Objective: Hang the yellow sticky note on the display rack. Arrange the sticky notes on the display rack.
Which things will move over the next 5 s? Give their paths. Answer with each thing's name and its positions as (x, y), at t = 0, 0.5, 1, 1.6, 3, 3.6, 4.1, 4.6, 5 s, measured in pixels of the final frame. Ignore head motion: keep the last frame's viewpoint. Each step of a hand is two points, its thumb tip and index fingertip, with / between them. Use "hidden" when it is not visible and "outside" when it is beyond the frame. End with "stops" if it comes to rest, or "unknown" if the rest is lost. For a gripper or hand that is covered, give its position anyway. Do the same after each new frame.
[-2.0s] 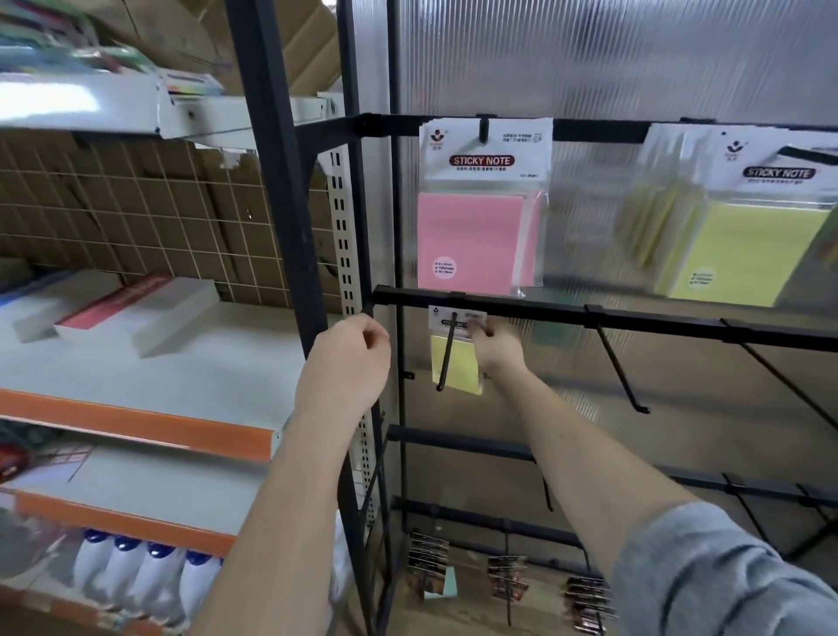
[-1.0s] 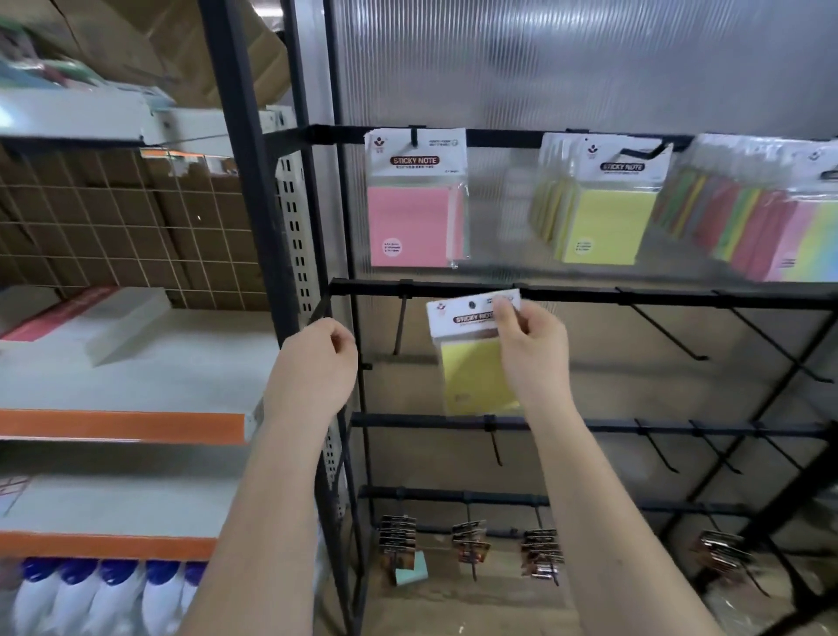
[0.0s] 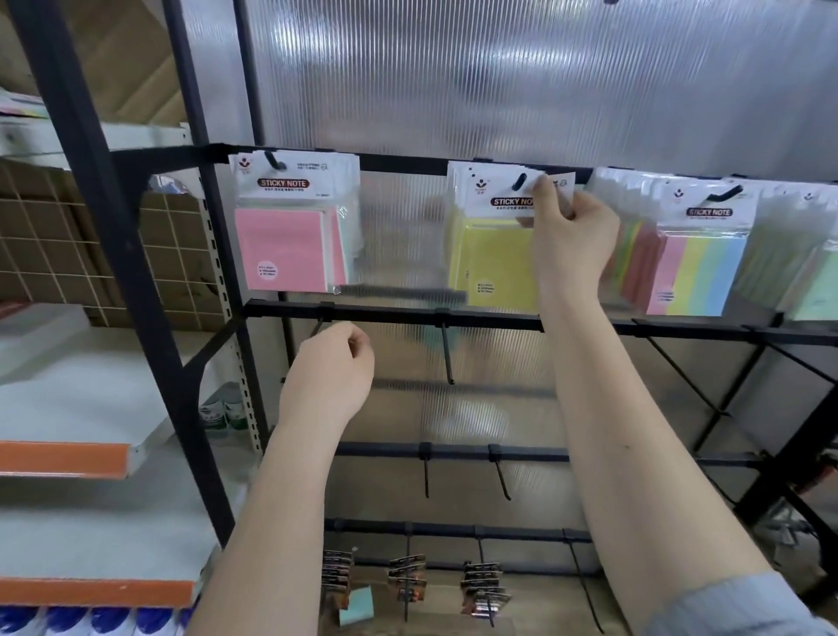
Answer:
left hand: (356, 333)/(370, 336) (402, 293)/(417, 299) (457, 183)/(467, 172) (476, 158)/(473, 159) (492, 161)/(487, 163) (486, 147)/(486, 149) (349, 148)/(355, 149) (296, 138)/(299, 146) (302, 147)/(300, 156)
right hand: (538, 179)/(538, 214) (527, 172)/(534, 179) (539, 194)/(536, 200) (555, 193)/(543, 201) (564, 195)/(555, 198) (564, 204)/(576, 188) (491, 226)/(487, 217) (313, 204)/(343, 189) (320, 199)/(335, 193)

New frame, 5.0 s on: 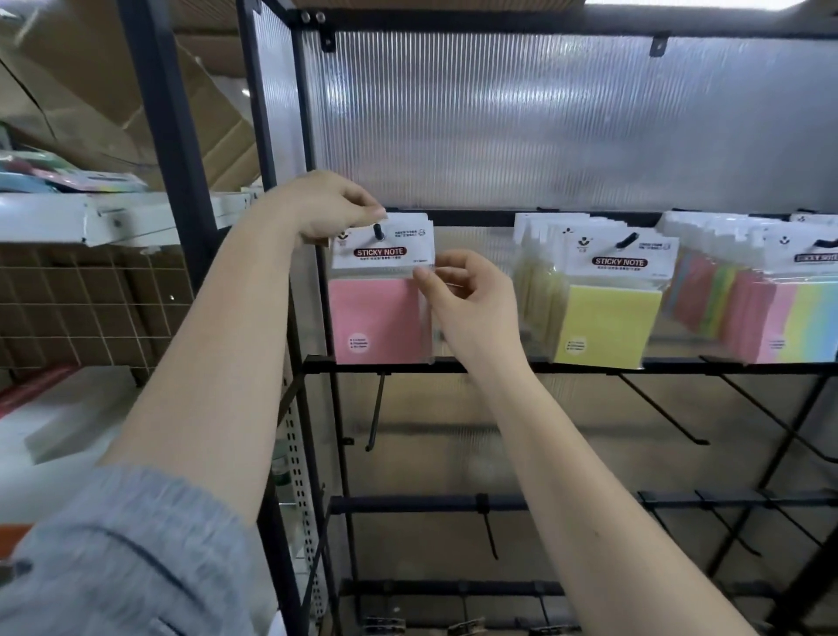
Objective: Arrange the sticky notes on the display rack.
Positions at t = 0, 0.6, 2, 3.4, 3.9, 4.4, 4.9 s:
left hand: (387, 212)/(386, 222) (388, 214)/(381, 217) (633, 193)/(614, 200) (751, 222)/(757, 230) outside outside outside
right hand: (418, 266)/(428, 257) (422, 269)/(427, 260) (739, 284)/(727, 277) outside outside outside outside

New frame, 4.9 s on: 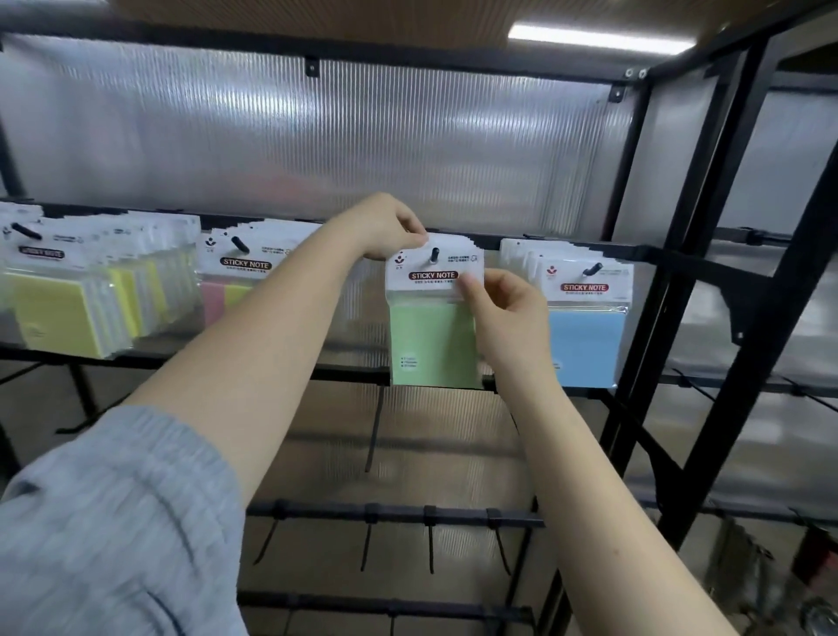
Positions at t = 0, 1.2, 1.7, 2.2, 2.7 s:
left hand: (426, 241)/(428, 246) (427, 235)/(429, 241) (493, 226)/(491, 229) (549, 253)/(554, 257) (492, 222)/(491, 229)
right hand: (465, 269)/(458, 278) (611, 273)/(608, 275) (622, 273)/(619, 270) (625, 290)/(630, 288) (631, 303)/(631, 292)

